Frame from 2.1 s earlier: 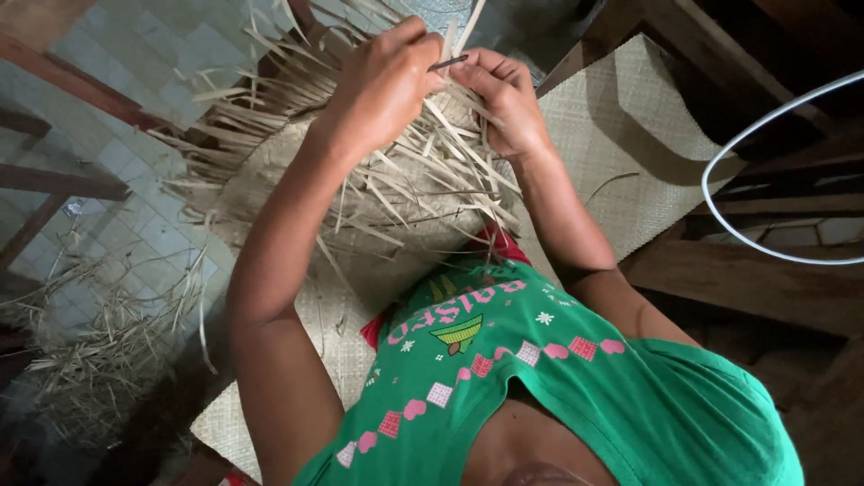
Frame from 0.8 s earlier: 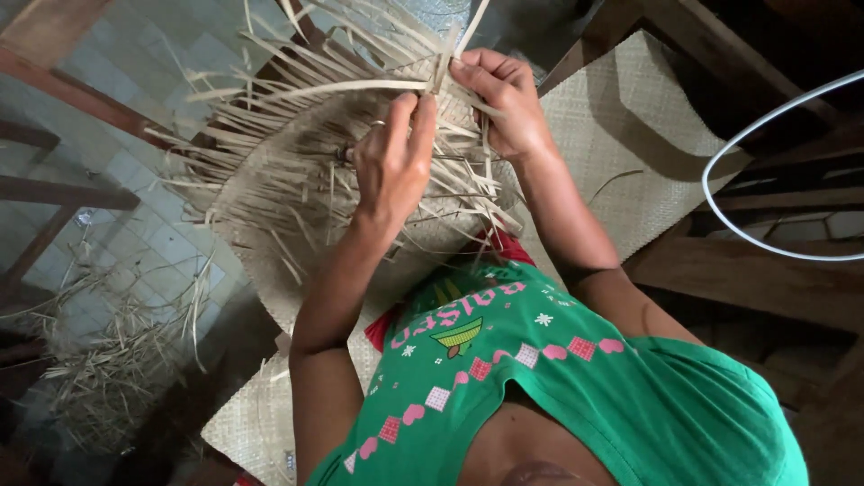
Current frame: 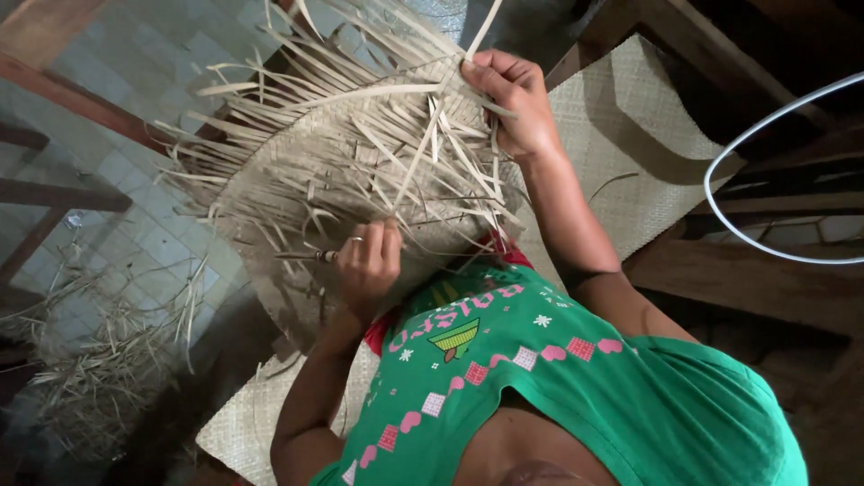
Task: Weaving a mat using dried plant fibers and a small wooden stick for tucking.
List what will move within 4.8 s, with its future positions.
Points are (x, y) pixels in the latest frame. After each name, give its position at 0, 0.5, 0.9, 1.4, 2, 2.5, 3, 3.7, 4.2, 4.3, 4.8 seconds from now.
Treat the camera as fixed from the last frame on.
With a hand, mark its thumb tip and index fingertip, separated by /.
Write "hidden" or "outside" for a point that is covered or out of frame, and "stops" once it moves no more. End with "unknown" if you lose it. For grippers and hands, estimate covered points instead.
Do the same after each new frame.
partly woven fiber mat: (354, 175) (367, 191) (362, 189) (360, 180) (362, 180) (367, 181) (369, 180) (366, 180) (372, 170) (374, 169) (360, 172)
small tucking stick: (321, 257) (284, 197) (373, 60) (362, 65) (364, 59) (367, 57) (367, 55) (344, 62) (166, 71) (205, 120) (394, 167)
left hand: (391, 220)/(389, 231) (353, 143)/(358, 120) (381, 70)/(373, 83) (396, 82)/(381, 84) (382, 70)/(375, 71) (370, 64)/(365, 81) (372, 70)/(368, 77) (372, 49)/(362, 41) (167, 22)/(108, 10) (195, 73)/(151, 59) (437, 131)/(466, 114)
right hand: (466, 64)/(468, 74) (465, 79)/(468, 85) (465, 77)/(466, 82) (466, 71)/(468, 80) (465, 67)/(465, 77) (448, 91)/(461, 89) (448, 92)/(466, 92) (442, 106)/(448, 89) (460, 75)/(455, 74) (461, 75)/(453, 67) (458, 82)/(448, 78)

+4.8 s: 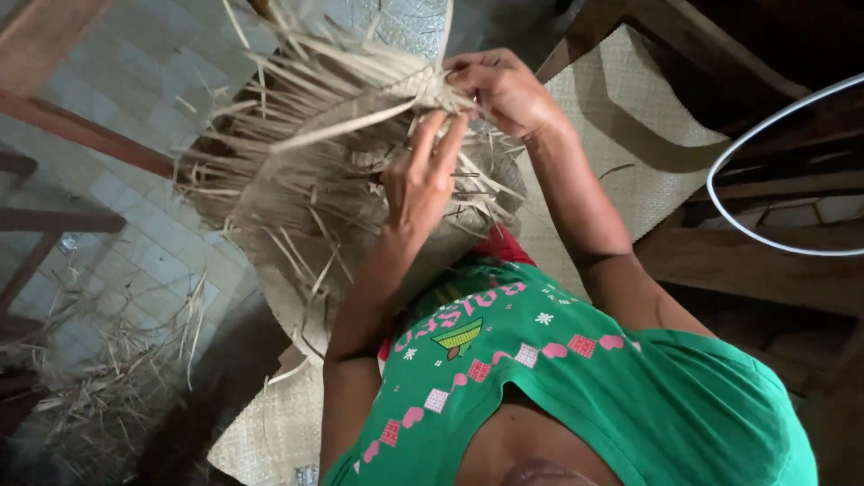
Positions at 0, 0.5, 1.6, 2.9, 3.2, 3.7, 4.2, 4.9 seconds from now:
partly woven fiber mat: (358, 182) (345, 189) (337, 181) (357, 181) (359, 183) (384, 193) (370, 189) (363, 186)
small tucking stick: (391, 175) hidden (390, 141) (425, 245) (433, 262) (424, 171) (412, 52) (391, 46)
left hand: (433, 137)/(461, 118) (402, 118)/(406, 95) (403, 112)/(402, 112) (509, 193)/(482, 148) (504, 233)/(533, 197) (389, 98)/(396, 65) (410, 64)/(421, 73) (397, 62)/(414, 63)
right hand: (451, 86)/(441, 82) (453, 88)/(439, 60) (429, 85)/(432, 72) (457, 71)/(441, 65) (458, 72)/(443, 67) (462, 68)/(464, 68) (459, 84)/(453, 85) (446, 85)/(474, 68)

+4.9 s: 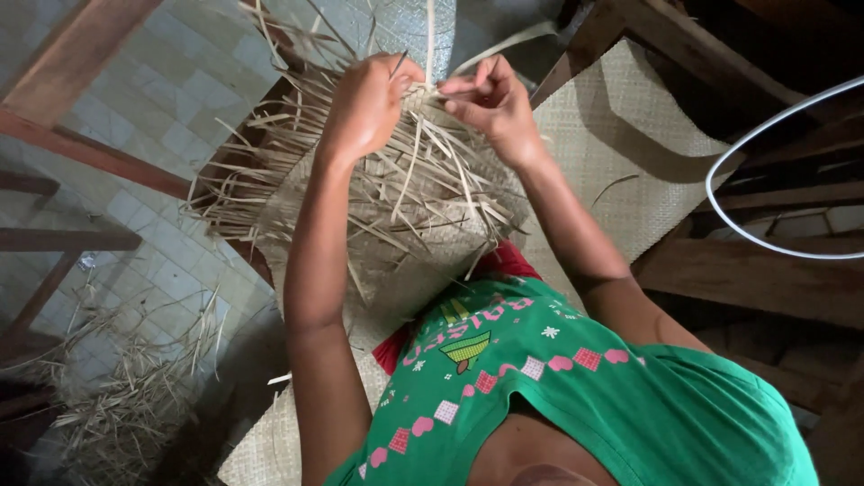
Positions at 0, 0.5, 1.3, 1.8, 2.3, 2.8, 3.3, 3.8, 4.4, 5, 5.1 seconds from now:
partly woven fiber mat: (371, 203) (372, 202) (369, 206) (376, 237) (403, 268) (411, 264) (385, 252) (391, 245) stops
small tucking stick: (397, 68) (389, 65) (389, 74) (382, 149) (386, 148) (391, 147) (395, 146) (397, 145) (400, 143) stops
left hand: (403, 83)/(419, 83) (397, 79)/(415, 79) (398, 85)/(416, 83) (412, 138)/(410, 135) (430, 206)/(436, 206) (406, 189)/(418, 185) (400, 145)/(402, 145) (395, 129)/(406, 128) (390, 129)/(413, 115) (407, 124)/(413, 120) (400, 128)/(414, 119)
right hand: (451, 104)/(478, 87) (425, 135)/(424, 125) (433, 113)/(443, 80) (462, 166)/(464, 140) (441, 186)/(429, 198) (453, 187)/(433, 194) (429, 156)/(431, 140) (430, 142)/(428, 131) (431, 141)/(429, 129) (433, 135)/(434, 128) (434, 133)/(434, 127)

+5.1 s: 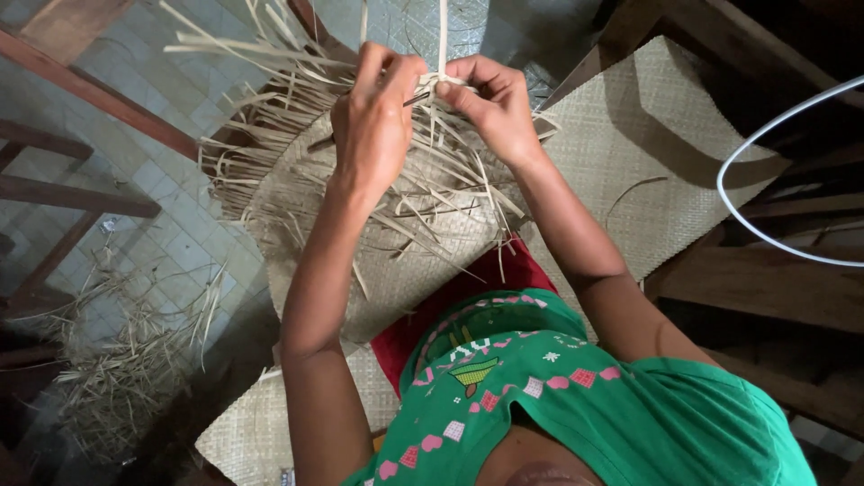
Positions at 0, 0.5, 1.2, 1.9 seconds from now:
small tucking stick: (408, 100) (410, 102) (412, 101) (351, 130)
left hand: (403, 80)/(418, 70) (401, 78)/(415, 74) (407, 79)/(415, 76) (423, 85)/(429, 86)

